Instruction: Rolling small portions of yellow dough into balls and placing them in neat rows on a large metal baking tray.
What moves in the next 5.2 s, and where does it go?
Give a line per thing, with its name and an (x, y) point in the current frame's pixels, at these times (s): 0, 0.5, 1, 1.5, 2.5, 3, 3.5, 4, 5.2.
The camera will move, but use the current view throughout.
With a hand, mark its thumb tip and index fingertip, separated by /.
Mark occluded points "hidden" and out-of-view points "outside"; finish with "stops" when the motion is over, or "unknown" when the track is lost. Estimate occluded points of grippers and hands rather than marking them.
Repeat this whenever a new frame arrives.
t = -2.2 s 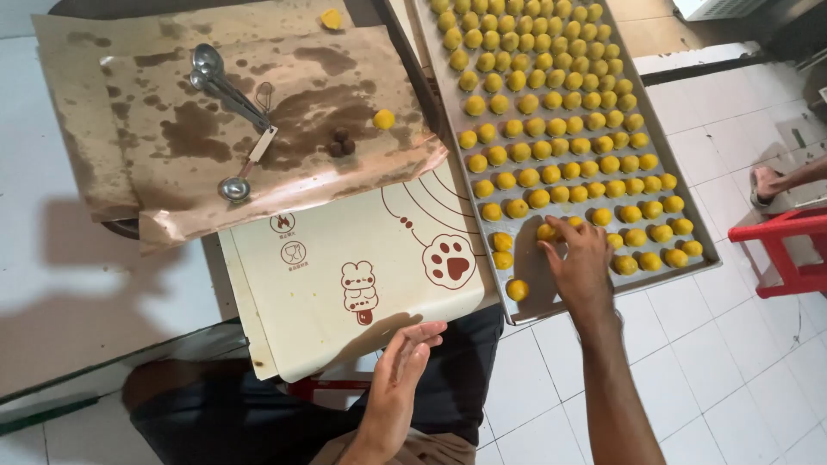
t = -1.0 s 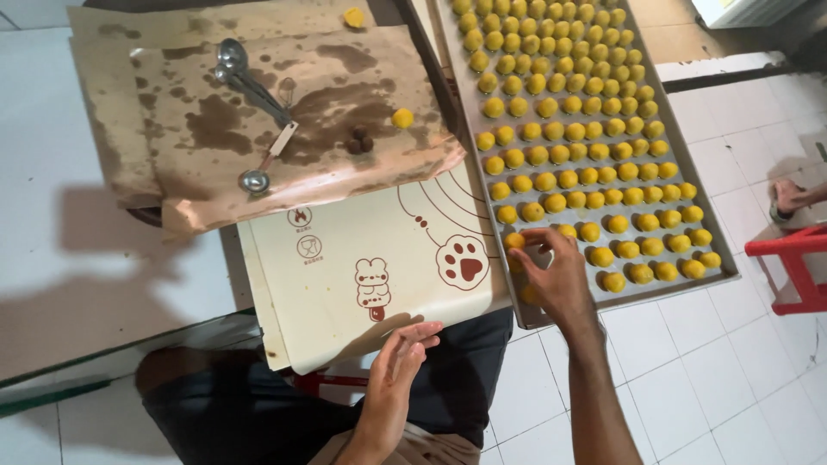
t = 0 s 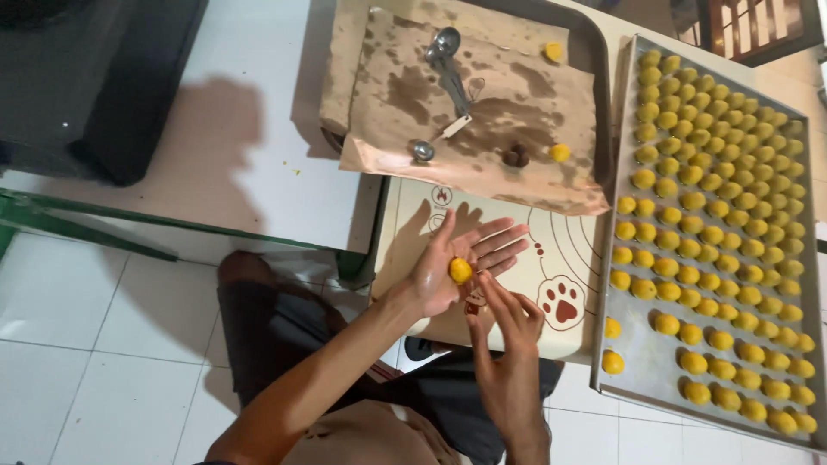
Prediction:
yellow dough ball: (460, 270) (451, 263) (443, 265) (446, 263) (444, 270) (447, 274) (443, 274) (452, 270) (455, 275)
left hand: (448, 207)/(512, 222) (432, 196)/(511, 214) (421, 201)/(506, 217) (425, 196)/(499, 205) (427, 203)/(504, 215) (432, 205)/(508, 221) (428, 204)/(509, 223) (432, 205)/(516, 228) (440, 205)/(522, 231)
right hand: (467, 323)/(479, 279) (443, 318)/(439, 280) (431, 313)/(437, 269) (440, 319)/(445, 282) (443, 307)/(439, 274) (437, 317)/(440, 282) (442, 316)/(442, 279) (439, 305)/(434, 271) (441, 323)/(434, 295)

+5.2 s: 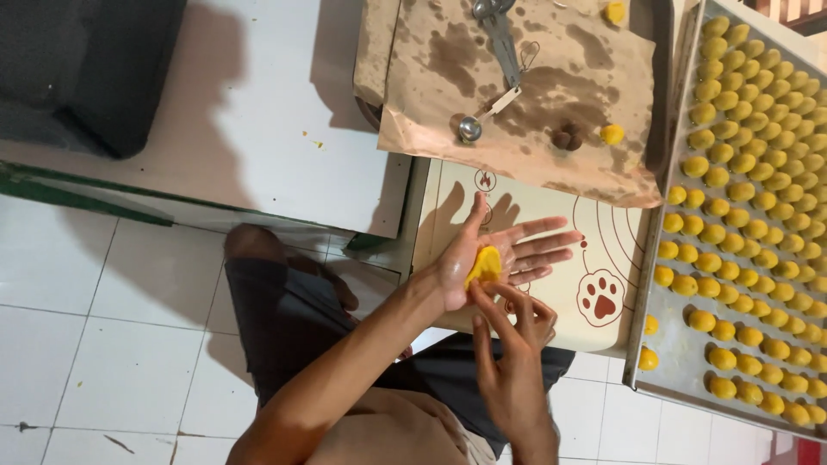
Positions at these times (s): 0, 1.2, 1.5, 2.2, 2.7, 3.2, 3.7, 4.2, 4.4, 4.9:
yellow dough ball: (485, 267) (496, 274) (493, 286) (483, 284) (476, 287) (481, 283) (483, 287) stops
left hand: (474, 189)/(564, 223) (486, 203)/(572, 234) (494, 207)/(580, 248) (494, 202)/(575, 247) (489, 204)/(569, 252) (489, 206)/(572, 255) (490, 204)/(573, 255) (483, 204)/(571, 252) stops
right hand: (473, 322)/(465, 291) (478, 322)/(478, 281) (492, 333)/(491, 295) (489, 342)/(484, 302) (487, 344)/(482, 302) (477, 340)/(469, 288) (481, 342)/(469, 302) (471, 351)/(466, 308) (471, 358)/(459, 310) (486, 355)/(472, 314)

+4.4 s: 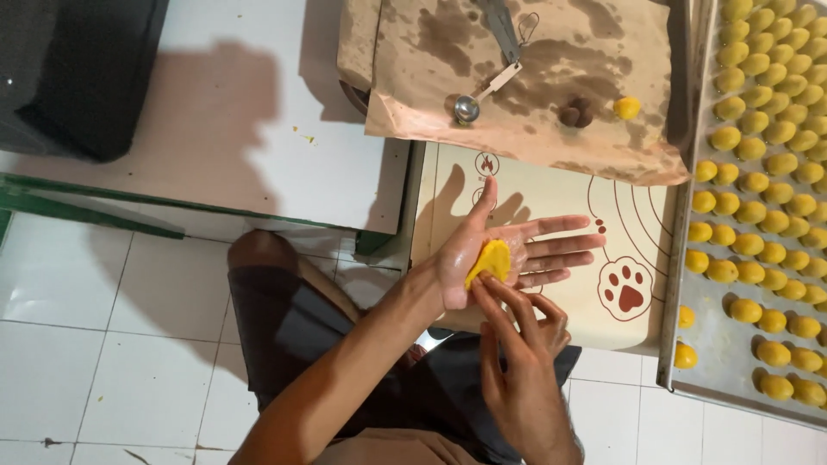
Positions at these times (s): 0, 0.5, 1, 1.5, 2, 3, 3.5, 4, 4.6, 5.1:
brown filling ball: (581, 120) (581, 120) (581, 120) (581, 120) (581, 120) (581, 120) (579, 111) (549, 169) (497, 270) (497, 269)
left hand: (484, 176)/(586, 221) (483, 178)/(583, 226) (501, 185)/(591, 228) (512, 186)/(598, 234) (513, 185)/(593, 230) (482, 169)/(577, 195) (481, 168)/(576, 194) (485, 170)/(578, 199) (503, 181)/(590, 220) (519, 189)/(593, 225)
right hand: (485, 341)/(468, 290) (500, 335)/(482, 293) (514, 318)/(500, 274) (527, 322)/(505, 259) (509, 324)/(492, 265) (617, 149)/(609, 125) (573, 119)/(585, 107) (614, 199)/(643, 184) (495, 295)/(507, 252) (496, 293)/(505, 258)

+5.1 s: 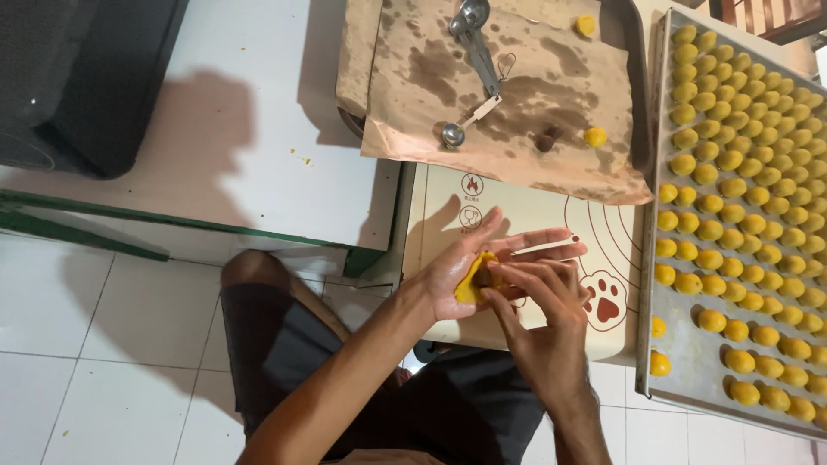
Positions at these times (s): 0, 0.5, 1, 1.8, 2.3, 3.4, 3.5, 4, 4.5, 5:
yellow dough ball: (474, 279) (481, 284) (478, 285) (476, 276) (487, 255) (511, 243) (507, 242) (502, 237) (506, 237) (515, 232)
brown filling ball: (483, 278) (488, 286) (486, 287) (485, 275) (492, 256) hidden hidden hidden hidden hidden
left hand: (501, 205)/(568, 238) (523, 237)/(572, 239) (510, 222)/(566, 241) (491, 192)/(559, 229) (461, 188)/(528, 203) (505, 258)/(524, 234) (504, 259)/(518, 233) (503, 239)/(512, 213) (498, 258)/(518, 220) (517, 244)/(525, 207)
right hand: (482, 301)/(490, 268) (479, 307)/(511, 261) (479, 304)/(500, 255) (477, 291)/(488, 257) (487, 273)/(493, 243) (508, 249)/(495, 225) (508, 249)/(497, 225) (503, 266)/(503, 226) (509, 249)/(512, 222) (528, 248)/(529, 225)

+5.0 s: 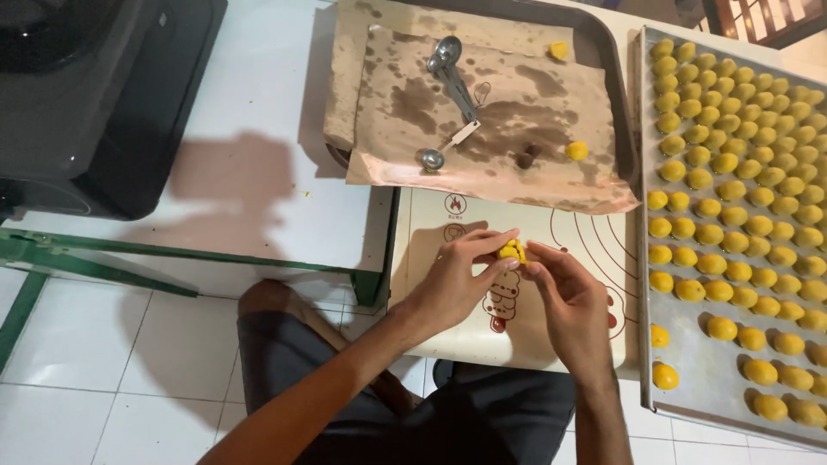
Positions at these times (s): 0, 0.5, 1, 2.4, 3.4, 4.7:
yellow dough ball: (512, 252) (513, 264) (510, 253) (488, 249) (501, 263) (507, 276)
left hand: (514, 264)/(519, 227) (512, 283)/(522, 244) (514, 272)/(519, 246) (484, 259)/(483, 231) (500, 273)/(497, 244) (511, 289)/(510, 258)
right hand: (527, 267)/(527, 244) (521, 278)/(525, 255) (532, 282)/(522, 249) (524, 296)/(517, 288) (529, 287)/(520, 276) (519, 286)/(521, 263)

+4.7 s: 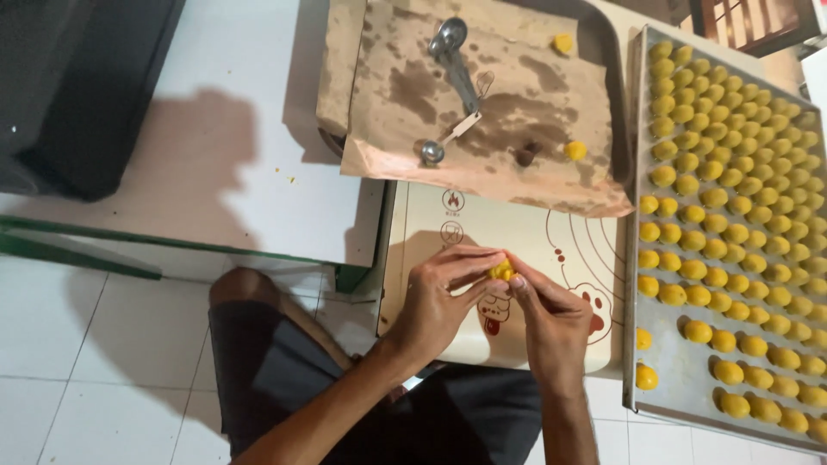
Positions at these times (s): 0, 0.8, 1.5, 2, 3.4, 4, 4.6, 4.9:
yellow dough ball: (501, 270) (523, 267) (519, 275) (520, 271) (510, 266) (528, 232) (513, 255) (518, 266)
left hand: (507, 284)/(508, 252) (497, 273)/(509, 238) (515, 293)/(531, 245) (515, 289)/(525, 256) (514, 290)/(523, 245) (521, 246)/(544, 219) (515, 275)/(526, 235) (516, 289)/(530, 243)
right hand: (511, 280)/(514, 257) (540, 276)/(538, 252) (520, 279)/(531, 258) (523, 287)/(526, 253) (559, 267)/(527, 256) (524, 285)/(504, 270) (526, 283)/(540, 247) (539, 281)/(522, 258)

